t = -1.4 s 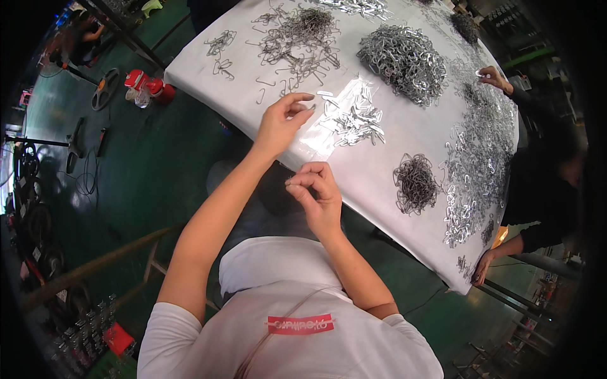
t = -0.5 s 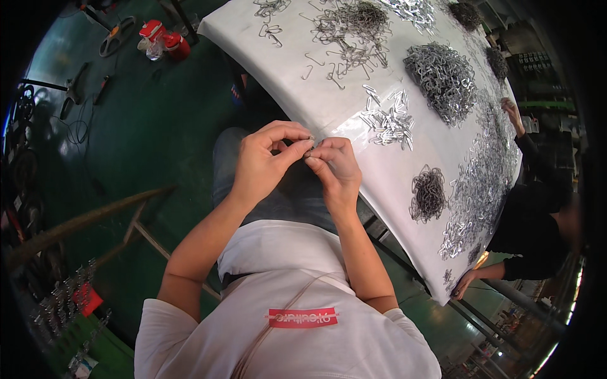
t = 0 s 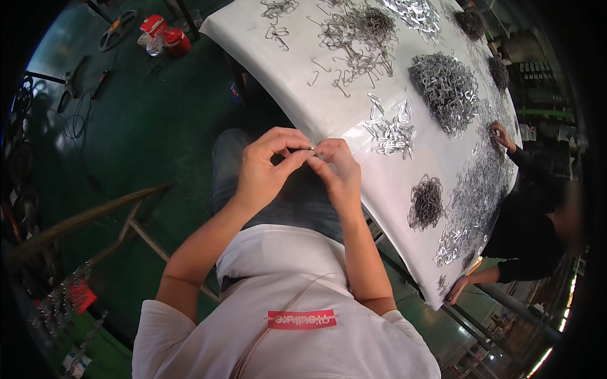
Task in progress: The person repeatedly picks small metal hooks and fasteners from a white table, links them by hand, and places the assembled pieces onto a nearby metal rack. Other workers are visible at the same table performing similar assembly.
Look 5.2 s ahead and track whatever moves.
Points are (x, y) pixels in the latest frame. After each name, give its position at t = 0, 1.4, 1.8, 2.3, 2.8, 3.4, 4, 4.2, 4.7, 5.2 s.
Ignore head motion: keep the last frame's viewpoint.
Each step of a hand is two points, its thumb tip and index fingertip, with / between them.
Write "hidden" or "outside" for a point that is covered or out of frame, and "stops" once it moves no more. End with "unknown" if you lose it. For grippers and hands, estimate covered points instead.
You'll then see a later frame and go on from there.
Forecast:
chain of linked metal hooks and clips: (312, 152) (334, 164) (336, 163) (346, 168) (341, 176) (340, 162) (319, 150) (318, 154) (325, 159) (330, 161)
small wire hook: (313, 79) (349, 161) (356, 158) (359, 169) hidden hidden hidden hidden hidden hidden
small wire hook: (320, 65) (320, 65) (320, 65) (320, 65) (320, 65) (320, 65) (318, 63) (314, 64) (338, 154) (342, 163)
left hand: (307, 153)/(308, 144) (323, 165)/(329, 156) (325, 164)/(324, 151) (323, 133)/(328, 120) (373, 108)/(376, 107) (339, 159)/(339, 150) (314, 156)/(317, 149) (313, 159)/(316, 152) (316, 163)/(319, 156) (327, 118)/(332, 109)
right hand: (311, 157)/(313, 152) (347, 163)/(361, 163) (349, 164)/(363, 165) (347, 174)/(364, 178) (348, 179)/(359, 183) (340, 169)/(351, 172) (325, 72)/(330, 72) (317, 66)/(323, 64) (336, 157)/(337, 157) (334, 165)/(339, 163)

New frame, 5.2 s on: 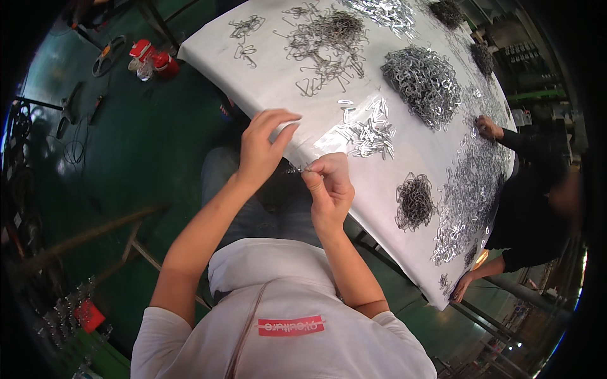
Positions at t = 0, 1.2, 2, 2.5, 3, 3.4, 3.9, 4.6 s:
chain of linked metal hooks and clips: (297, 170) (291, 190) (287, 187) (289, 181) (294, 170) (292, 167) (288, 172) (301, 168)
small wire hook: hidden hidden hidden hidden hidden (306, 88) (297, 107) (313, 160)
flat silver clip: hidden hidden (320, 117) (296, 151) (294, 163) (292, 166) hidden hidden
left hand: (295, 128)/(299, 119) (335, 107)/(342, 106) (316, 122)/(316, 114) (294, 156)/(295, 150) (290, 168)/(290, 159) (287, 173)/(286, 164) (281, 171)/(282, 162) (291, 172)/(294, 161)
right hand: (302, 173)/(307, 171) (298, 190)/(302, 187) (289, 189)/(293, 185) (291, 183)/(296, 180) (292, 177)/(298, 171) (308, 90)/(312, 91) (299, 116)/(300, 116) (311, 165)/(312, 164)

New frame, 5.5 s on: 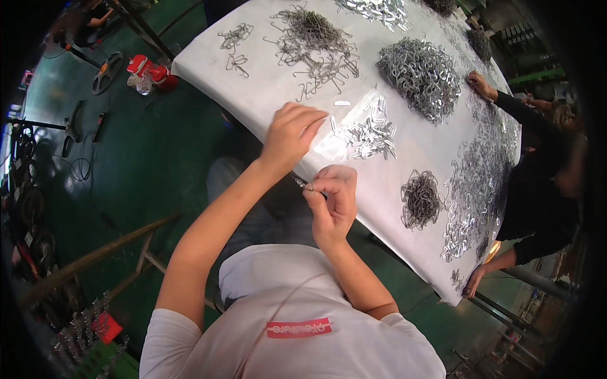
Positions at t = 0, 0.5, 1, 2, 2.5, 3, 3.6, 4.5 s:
chain of linked metal hooks and clips: (303, 185) (298, 195) (298, 194) (290, 174) (288, 169) (297, 171) (290, 195) (300, 180)
small wire hook: hidden hidden hidden (313, 88) (312, 125) (306, 159) hidden hidden
flat silver clip: (342, 103) (349, 99) (309, 135) (290, 173) hidden hidden hidden hidden
flat silver clip: hidden hidden hidden hidden hidden hidden (333, 120) (311, 161)
left hand: (315, 126)/(320, 116) (337, 109)/(340, 104) (304, 141)/(308, 131) (284, 180)/(285, 171) (284, 175)/(284, 164) (291, 177)/(290, 161) (331, 127)/(333, 121) (306, 164)/(306, 154)
right hand: (303, 190)/(308, 187) (299, 199)/(304, 196) (303, 195)/(308, 192) (319, 86)/(319, 83) (315, 129)/(315, 131) (305, 166)/(307, 165) (293, 199)/(296, 194) (302, 180)/(309, 175)

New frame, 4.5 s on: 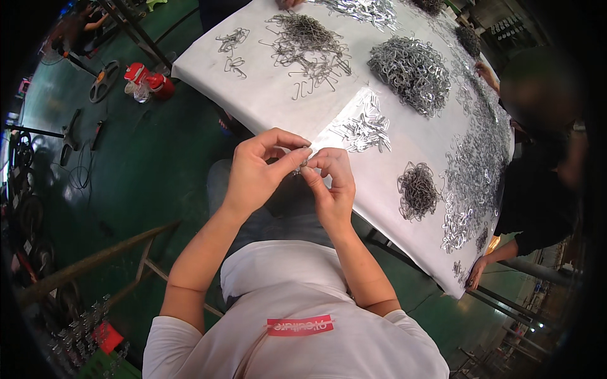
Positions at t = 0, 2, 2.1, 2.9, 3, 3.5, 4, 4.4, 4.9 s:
chain of linked metal hooks and clips: (299, 171) (294, 189) (292, 192) (289, 187) (292, 183) (295, 164) (272, 154) (252, 144) (229, 144)
small wire hook: (296, 91) (296, 91) (296, 91) (296, 91) (296, 91) (296, 91) (300, 90) (274, 87) (178, 102)
flat silver clip: hidden hidden hidden (323, 120) (314, 131) (300, 146) (271, 131) (229, 120) (181, 116)
left hand: (304, 153)/(304, 144) (280, 141)/(283, 130) (287, 135)/(291, 127) (318, 127)/(319, 120) (309, 138)/(310, 131) (291, 154)/(294, 143) (265, 140)/(266, 130) (227, 130)/(225, 120) (182, 126)/(174, 116)
right hand: (301, 171)/(307, 166) (297, 189)/(300, 185) (295, 194)/(298, 189) (302, 186)/(307, 181) (304, 181)/(309, 177) (294, 166)/(301, 160) (306, 90)/(313, 89) (277, 90)/(279, 90) (184, 106)/(188, 108)

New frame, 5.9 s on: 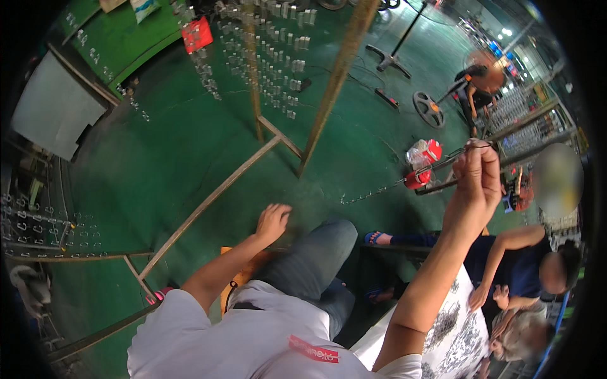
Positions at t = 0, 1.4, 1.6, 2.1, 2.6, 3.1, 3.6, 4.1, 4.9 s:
chain of linked metal hooks and clips: (403, 181) outside outside outside (225, 49) (225, 49) (225, 49) (225, 49) hidden
long wire hook: hidden hidden hidden hidden hidden hidden hidden (235, 124) (241, 144)
left hand: (286, 215)/(288, 210) (280, 251)/(277, 249) (280, 250)/(278, 248) (279, 249)/(279, 246) (277, 254)/(280, 250) (283, 255)/(276, 257) stops

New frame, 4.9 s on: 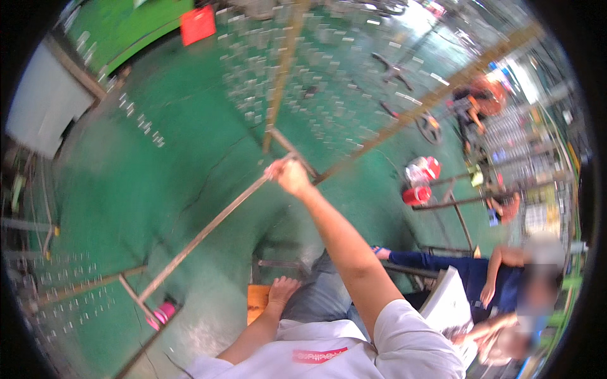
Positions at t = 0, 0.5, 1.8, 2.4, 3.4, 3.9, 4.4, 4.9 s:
long wire hook: (268, 172) (390, 291) outside outside (395, 371) (396, 369) (393, 367) (406, 368)
left hand: (299, 284)/(292, 285) (369, 275)/(375, 268) (376, 374)/(382, 378) (396, 370)/(402, 371) (411, 358)/(414, 357) (407, 352)/(411, 350) (408, 356)/(411, 353) (420, 366)/(417, 364)
right hand: (266, 170)/(271, 174) (389, 297)/(384, 300) outside outside (396, 372)/(394, 365) (394, 378)/(393, 371) (393, 377)/(392, 370) (405, 370)/(399, 366)

